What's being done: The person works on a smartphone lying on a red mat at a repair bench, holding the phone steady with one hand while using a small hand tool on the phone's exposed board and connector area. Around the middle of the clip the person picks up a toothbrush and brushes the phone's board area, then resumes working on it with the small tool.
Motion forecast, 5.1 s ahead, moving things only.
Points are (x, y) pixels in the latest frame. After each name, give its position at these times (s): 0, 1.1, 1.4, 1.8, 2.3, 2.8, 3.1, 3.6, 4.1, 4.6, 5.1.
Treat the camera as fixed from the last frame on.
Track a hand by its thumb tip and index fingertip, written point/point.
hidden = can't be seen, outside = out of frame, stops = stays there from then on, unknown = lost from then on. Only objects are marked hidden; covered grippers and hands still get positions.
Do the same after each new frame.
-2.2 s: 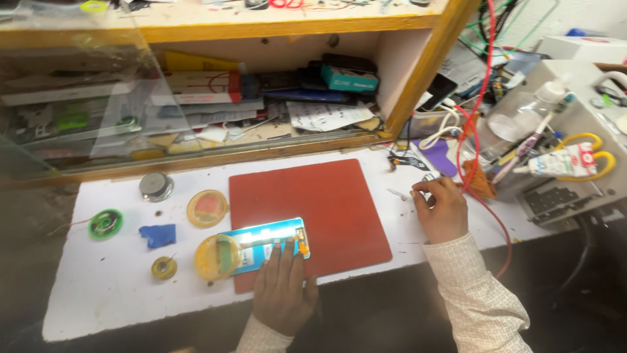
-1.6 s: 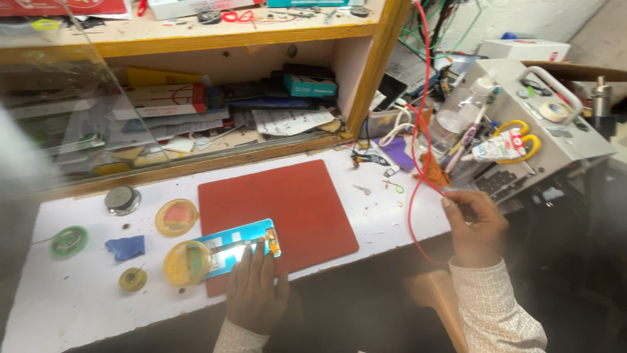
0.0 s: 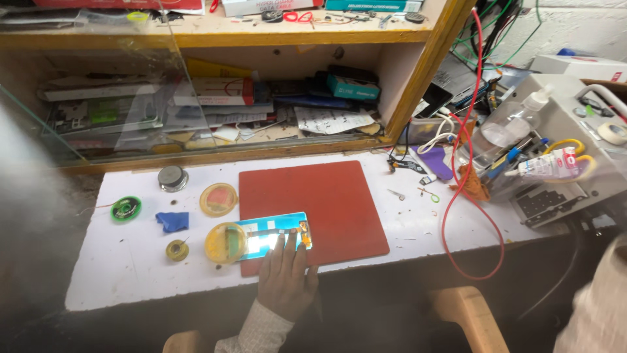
purple and white toothbrush: hidden (328, 263) (323, 272) (321, 272) (390, 188) (396, 175) stops
small metal blade: (396, 194) (396, 194) (396, 194) (396, 194) (395, 194) (395, 194) (390, 193) (397, 179) (349, 200) (313, 217) (312, 215)
right hand: (592, 224)/(613, 210) (347, 314)/(343, 280) (336, 325)/(332, 286) (334, 329)/(331, 288) (393, 208)/(392, 191) (396, 196)/(403, 192) (394, 196)/(399, 192) (401, 182)/(402, 178) (355, 202)/(352, 197) (324, 220)/(320, 215) (323, 219)/(318, 213)

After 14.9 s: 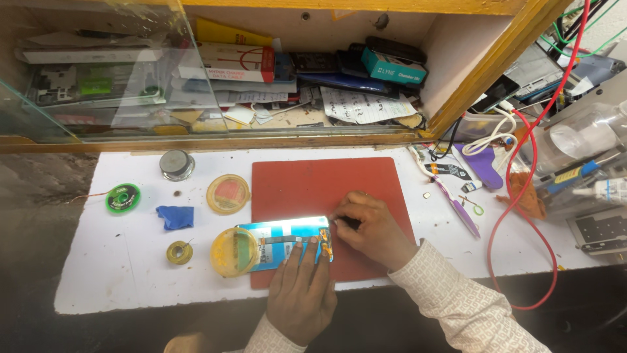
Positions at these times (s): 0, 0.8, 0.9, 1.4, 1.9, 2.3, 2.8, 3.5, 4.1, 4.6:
small metal blade: (331, 221) (330, 220) (330, 220) (331, 224) (330, 220) (330, 220) (329, 219) (335, 203) (327, 215) (325, 214)
right hand: (338, 223)/(334, 218) (338, 223)/(334, 218) (339, 224)/(335, 219) (340, 228)/(335, 220) (337, 223)/(334, 218) (337, 223)/(334, 217) (336, 223)/(334, 217) (343, 209)/(337, 203) (333, 217)/(332, 212) (331, 213)/(332, 210)

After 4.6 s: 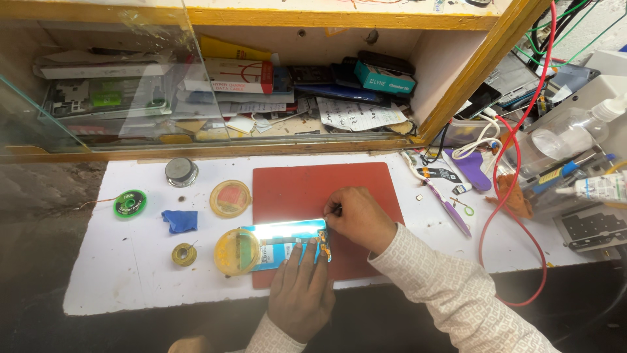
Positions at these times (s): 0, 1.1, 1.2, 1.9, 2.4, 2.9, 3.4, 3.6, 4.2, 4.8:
small metal blade: (323, 218) (321, 218) (321, 218) (320, 226) (320, 228) (321, 226) (336, 217) (336, 217) (333, 225) (331, 225)
right hand: (329, 217)/(330, 214) (330, 223)/(325, 218) (329, 222)/(324, 217) (324, 229)/(324, 222) (323, 228)/(324, 222) (326, 226)/(327, 219) (345, 217)/(337, 215) (342, 220)/(345, 209) (340, 228)/(340, 223) (337, 228)/(336, 224)

